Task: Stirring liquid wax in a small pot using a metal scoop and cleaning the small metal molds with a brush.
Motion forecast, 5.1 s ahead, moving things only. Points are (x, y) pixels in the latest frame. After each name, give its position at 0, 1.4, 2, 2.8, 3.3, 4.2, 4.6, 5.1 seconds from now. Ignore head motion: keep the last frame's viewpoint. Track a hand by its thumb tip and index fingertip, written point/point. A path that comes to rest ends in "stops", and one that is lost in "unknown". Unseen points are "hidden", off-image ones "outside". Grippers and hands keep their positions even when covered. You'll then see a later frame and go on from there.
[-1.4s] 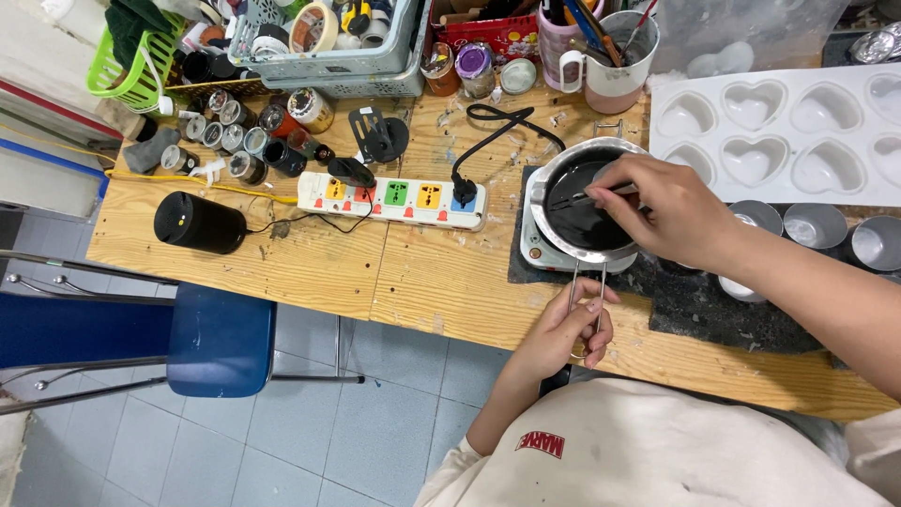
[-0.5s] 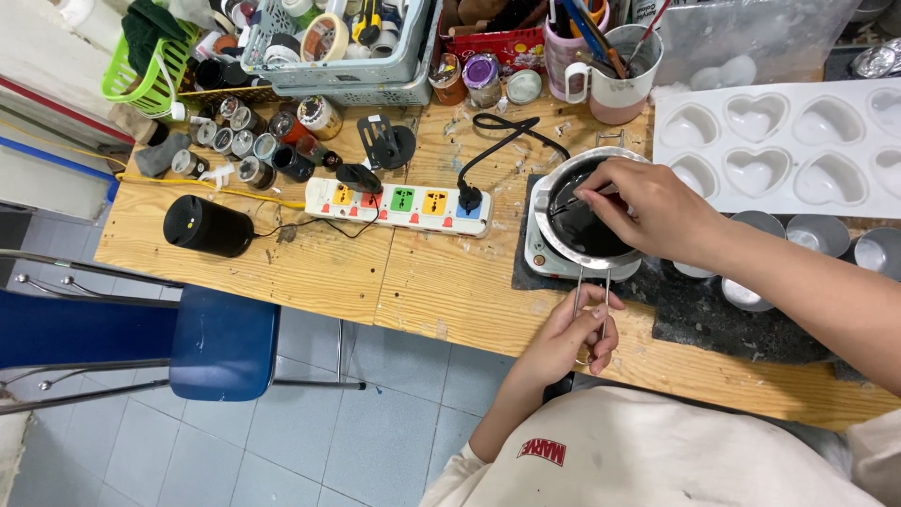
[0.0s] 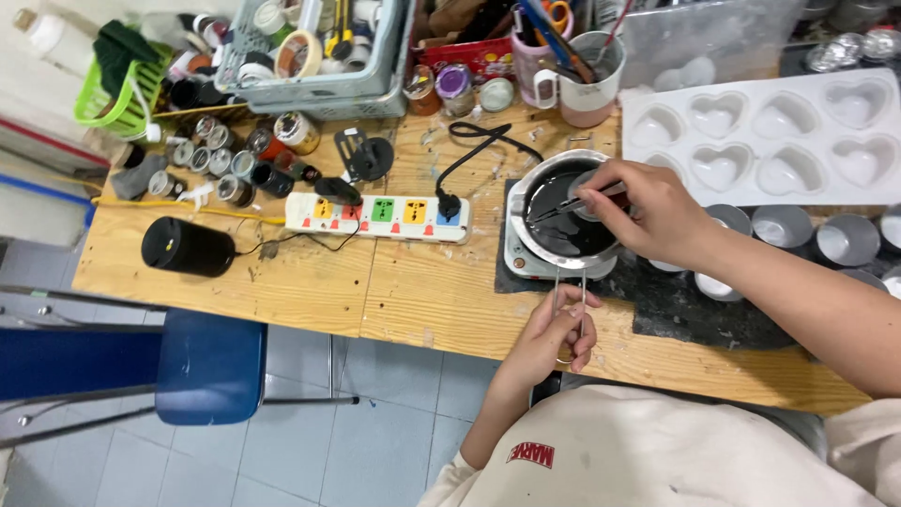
metal tweezers: (574, 203) (834, 215) outside outside outside outside outside outside
left hand: (579, 307)/(594, 305) (572, 299)/(589, 303) (565, 296)/(585, 302) stops
right hand: (586, 203)/(587, 193) (857, 205)/(855, 214) outside outside unknown

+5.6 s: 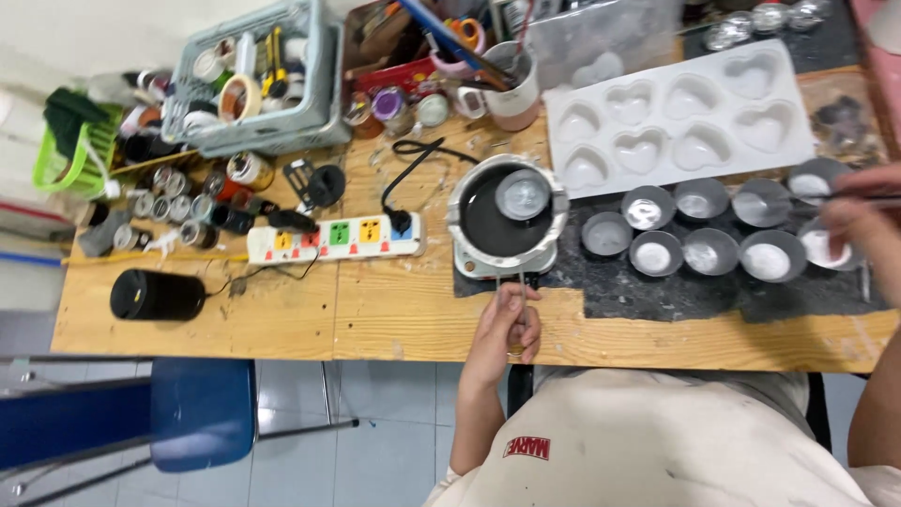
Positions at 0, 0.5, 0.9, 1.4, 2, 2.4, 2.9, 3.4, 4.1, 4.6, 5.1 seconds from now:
metal tweezers: (833, 199) (514, 236) (511, 202) (500, 229) (506, 211) (499, 221) (484, 204) (494, 185) (522, 212) (508, 206) (516, 199)
small round metal cup mold: (522, 194) (522, 194) (490, 198) (493, 197) (510, 192) (510, 191) (520, 212) (525, 204) (526, 215) (509, 206) (519, 210)
right hand: (851, 234)/(848, 227) (522, 240)/(509, 226) (501, 216)/(495, 196) (506, 242)/(495, 227) (504, 220)/(508, 203) (503, 233)/(503, 217) (489, 210)/(491, 199) (503, 190)/(506, 171) (528, 221)/(535, 205) (513, 215)/(518, 199) (525, 210)/(517, 193)

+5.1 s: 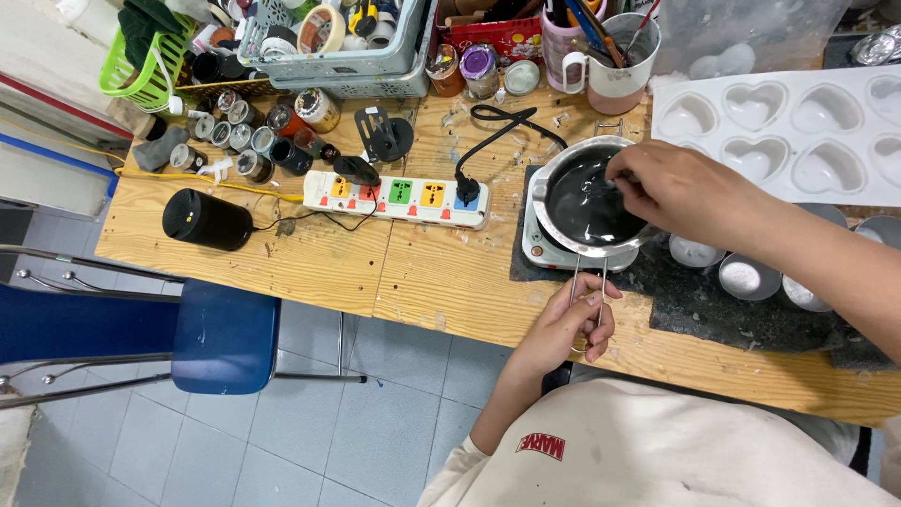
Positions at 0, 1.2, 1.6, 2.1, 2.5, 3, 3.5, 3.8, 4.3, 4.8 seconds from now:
metal tweezers: (615, 180) outside outside (651, 196) (650, 175) (664, 169) (660, 164) (668, 192) (659, 211) (662, 221)
small translucent wax disc: hidden (830, 193) outside (591, 215) hidden hidden hidden hidden hidden hidden
right hand: (623, 195)/(617, 174) outside outside (655, 187)/(661, 171) (648, 183)/(647, 172) (654, 182)/(662, 161) (646, 181)/(649, 166) (662, 198)/(664, 184) (669, 220)/(659, 224) (671, 235)/(662, 245)

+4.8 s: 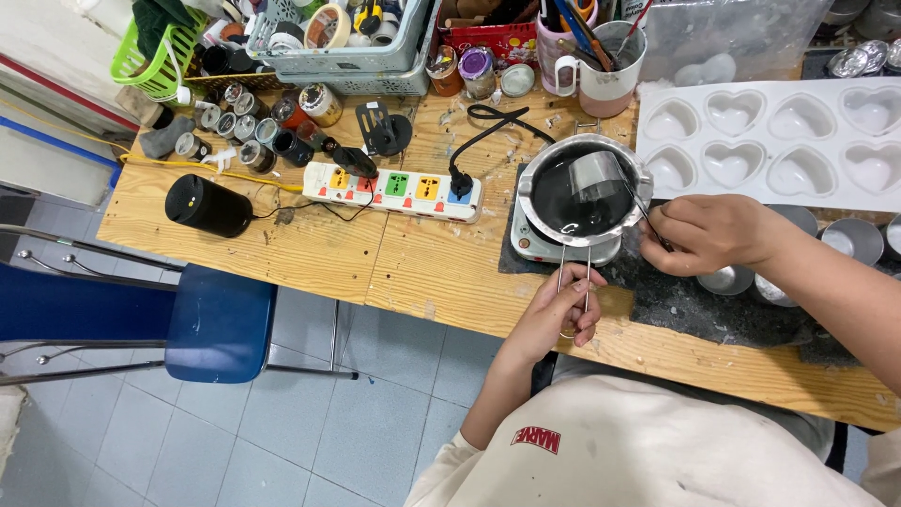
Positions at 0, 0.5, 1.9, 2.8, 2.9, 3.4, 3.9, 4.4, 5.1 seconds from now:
metal tweezers: (645, 214) (648, 215) (658, 245) (662, 242) (663, 242) (715, 174) (844, 258) (722, 273) (611, 195)
small round metal cup mold: (595, 175) (598, 176) (605, 213) (608, 208) (608, 208) (634, 182) (727, 257) (670, 282) (669, 287)
right hand: (654, 228)/(644, 236) (653, 216)/(650, 234) (659, 252)/(666, 268) (663, 252)/(669, 266) (664, 252)/(670, 267) (708, 184)/(718, 177) (832, 257)/(851, 259) (705, 279)/(712, 265) (605, 210)/(608, 193)

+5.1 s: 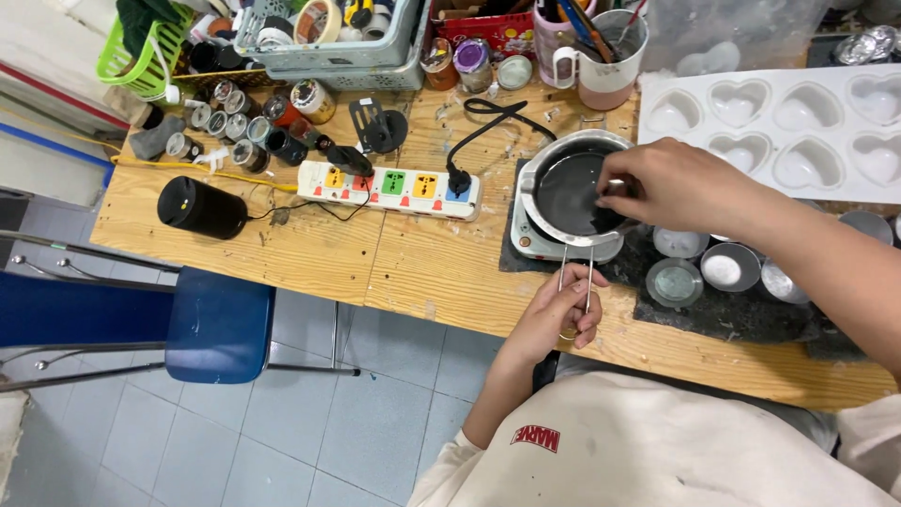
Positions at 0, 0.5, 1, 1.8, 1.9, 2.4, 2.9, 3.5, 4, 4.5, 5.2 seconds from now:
metal tweezers: (614, 190) (570, 166) (571, 160) (574, 155) (574, 155) (594, 136) (592, 136) (610, 128) outside outside (693, 201)
right hand: (608, 206)/(611, 189) (566, 180)/(571, 167) (572, 170)/(576, 160) (577, 169)/(581, 148) (578, 168)/(582, 147) (591, 152)/(593, 130) (591, 151)/(596, 130) (598, 137)/(613, 113) (883, 184)/outside outside (673, 219)/(675, 196)

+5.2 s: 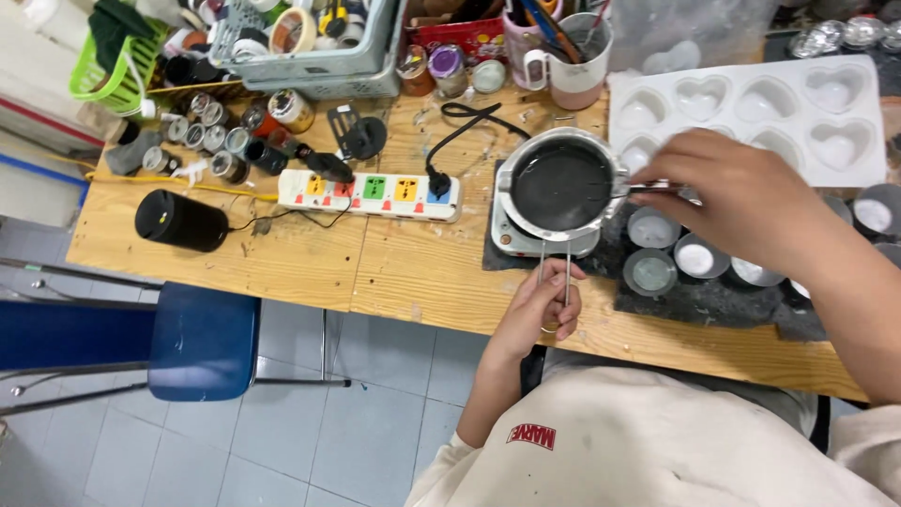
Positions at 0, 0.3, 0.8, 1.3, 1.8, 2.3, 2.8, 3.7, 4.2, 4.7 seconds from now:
metal tweezers: (659, 189) (567, 191) (598, 166) (588, 159) (567, 175) (567, 170) (568, 164) (589, 143) (786, 152) outside
right hand: (642, 207)/(642, 184) (566, 208)/(562, 193) (599, 178)/(604, 161) (585, 172)/(587, 155) (563, 193)/(560, 177) (567, 188)/(562, 173) (575, 176)/(569, 161) (590, 149)/(595, 131) (791, 152)/(816, 147) outside

